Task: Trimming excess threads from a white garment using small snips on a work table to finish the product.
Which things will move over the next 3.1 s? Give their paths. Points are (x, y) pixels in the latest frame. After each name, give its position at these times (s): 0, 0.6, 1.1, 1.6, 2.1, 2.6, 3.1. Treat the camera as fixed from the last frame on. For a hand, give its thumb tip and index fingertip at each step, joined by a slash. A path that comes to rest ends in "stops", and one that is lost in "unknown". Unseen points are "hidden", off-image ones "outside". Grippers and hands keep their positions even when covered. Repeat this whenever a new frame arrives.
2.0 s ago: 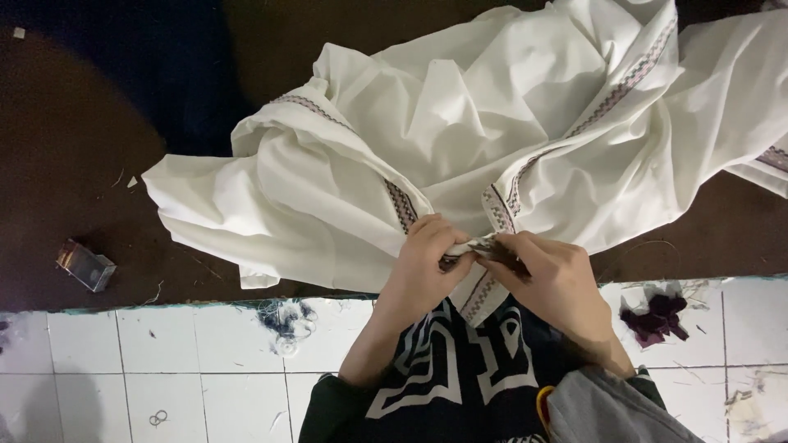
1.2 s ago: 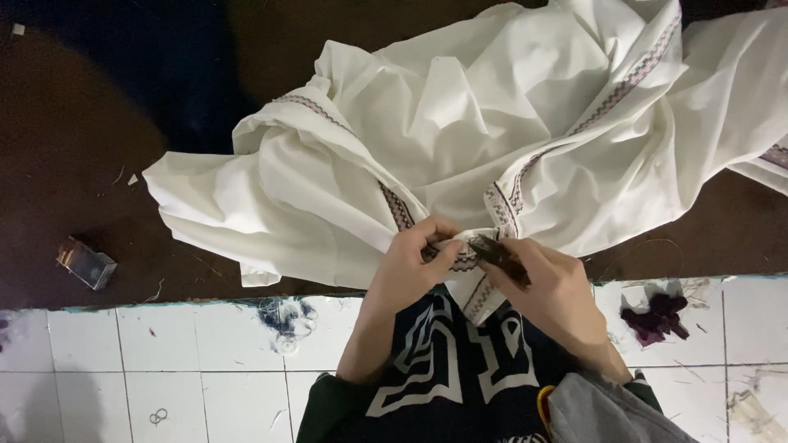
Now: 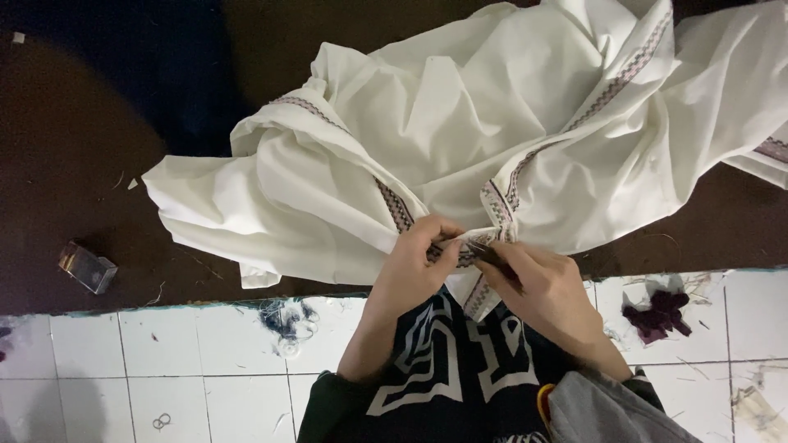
small thread snips: (495, 260) (526, 250) (533, 252) (527, 253) (529, 249) (545, 231) (543, 231)
left hand: (460, 235)/(470, 233) (450, 228)/(458, 230) (453, 230)/(460, 233) (455, 229)/(455, 236) (485, 238)/(475, 241) (451, 264)/(447, 274) (420, 270)/(401, 237)
right hand: (481, 263)/(486, 251) (495, 252)/(488, 232) (501, 245)/(502, 228) (491, 251)/(484, 245) (490, 240)/(485, 248) (514, 224)/(508, 232) (508, 224)/(512, 251)

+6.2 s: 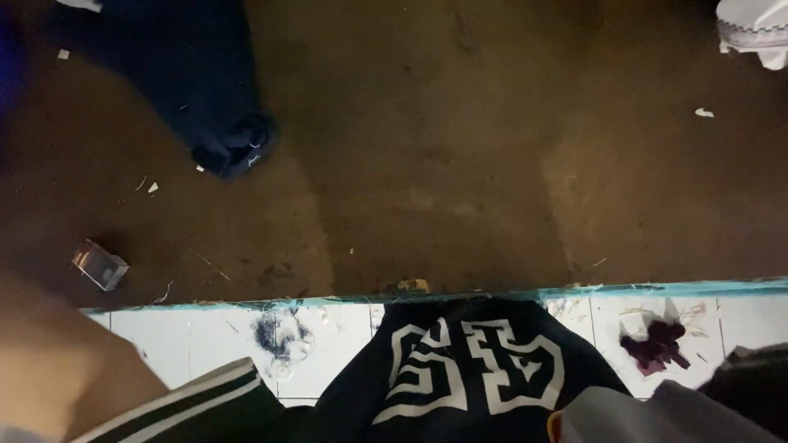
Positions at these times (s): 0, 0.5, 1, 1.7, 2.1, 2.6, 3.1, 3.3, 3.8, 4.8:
white garment with patterned trim: hidden (470, 116) (456, 153) (447, 158) (447, 164) (443, 142) (450, 148) (455, 146) (458, 154) (467, 158)
small thread snips: hidden (655, 212) (660, 259) (529, 263) (508, 256) (486, 239) (420, 180) (365, 128) (490, 115) (482, 201)

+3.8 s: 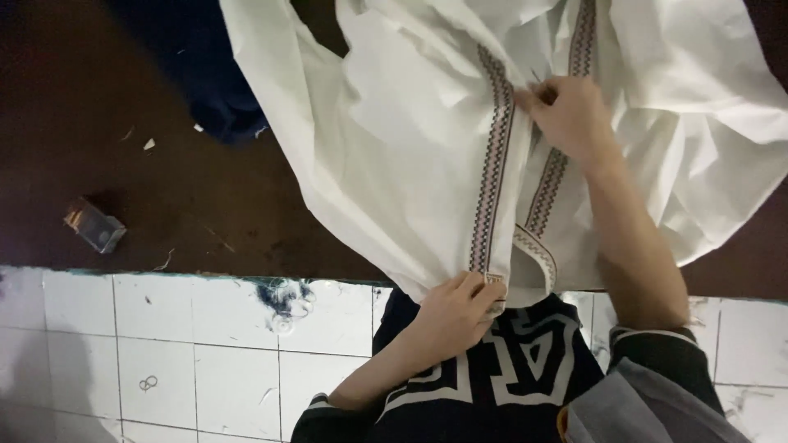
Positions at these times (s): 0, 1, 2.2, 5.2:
white garment with patterned trim: (499, 135) (506, 137) (503, 143) (534, 131)
small thread snips: (542, 90) (516, 189) (497, 205) outside
left hand: (494, 312)/(500, 294) (476, 190)/(472, 186) (468, 191)/(469, 196) (277, 197)/(279, 159)
right hand: (515, 92)/(541, 121) (501, 200)/(507, 171) (497, 216)/(509, 213) (753, 135)/(747, 151)

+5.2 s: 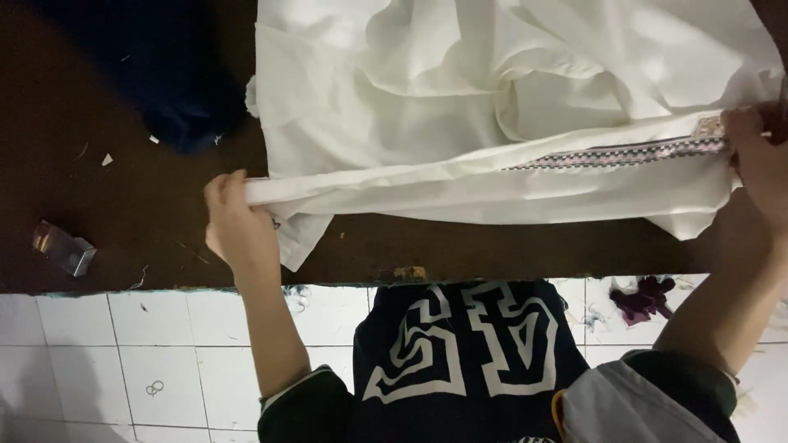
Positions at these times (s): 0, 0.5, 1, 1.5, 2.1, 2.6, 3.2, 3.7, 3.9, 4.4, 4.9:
white garment with patterned trim: (505, 123) (519, 147) (504, 128) (492, 130) (527, 131) (520, 133) (521, 136) (532, 131) stops
small thread snips: (773, 123) (755, 125) (736, 128) (714, 131) (732, 145) (611, 184) (442, 238) (437, 230) (436, 229) (445, 233) (433, 240)
left hand: (242, 213)/(239, 175) (230, 237)/(242, 245) (296, 201)/(294, 190) (372, 210)/(364, 185) (402, 229)/(383, 196) (358, 243)/(354, 227) (416, 237)/(409, 226) (418, 235)/(408, 234) (417, 232)/(408, 235) (414, 229)/(412, 231) (404, 227)/(406, 231)

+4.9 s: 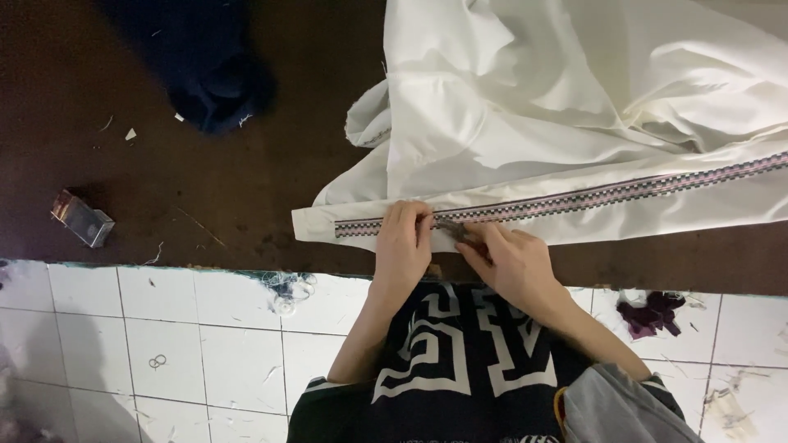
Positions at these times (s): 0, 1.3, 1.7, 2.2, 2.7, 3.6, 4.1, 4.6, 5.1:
small thread snips: (457, 231) (455, 231) (455, 233) (453, 230) (449, 225) (467, 234) (446, 231) (526, 208) (582, 225)
left hand: (428, 216)/(429, 220) (426, 224)/(425, 215) (431, 226)/(427, 215) (431, 225)/(426, 215) (429, 226)/(424, 212) (435, 221)/(434, 220) (422, 221)/(428, 225) (410, 271)/(410, 282) (390, 221)/(371, 187)
right hand: (458, 241)/(471, 231) (453, 243)/(472, 236) (454, 241)/(471, 234) (450, 241)/(469, 234) (448, 235)/(461, 228) (465, 244)/(478, 224) (450, 242)/(452, 227) (511, 220)/(522, 198) (568, 236)/(589, 210)

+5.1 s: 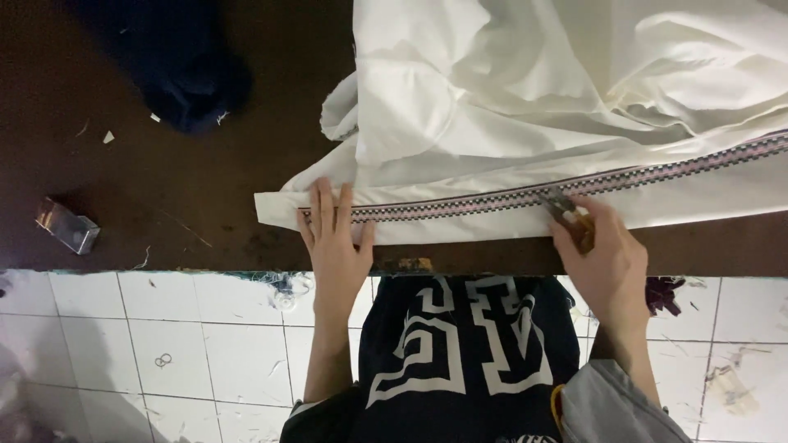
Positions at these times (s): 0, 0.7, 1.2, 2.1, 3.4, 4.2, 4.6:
white garment with patterned trim: (548, 123) (551, 125) (549, 127) (554, 123) (566, 115) (547, 122) (531, 123)
small thread snips: (568, 215) (543, 221) (464, 227) (538, 213) (534, 208) (618, 196) (624, 188)
left hand: (373, 219)/(352, 185) (439, 208)/(436, 214) (441, 208)/(437, 214) (473, 195)/(470, 198) (498, 249)/(495, 263) (351, 198)/(324, 147) (478, 217)/(474, 186)
right hand: (554, 227)/(574, 199) (519, 233)/(539, 208) (461, 233)/(473, 227) (526, 223)/(546, 211) (518, 217)/(539, 210) (595, 194)/(614, 177) (610, 192)/(625, 176)

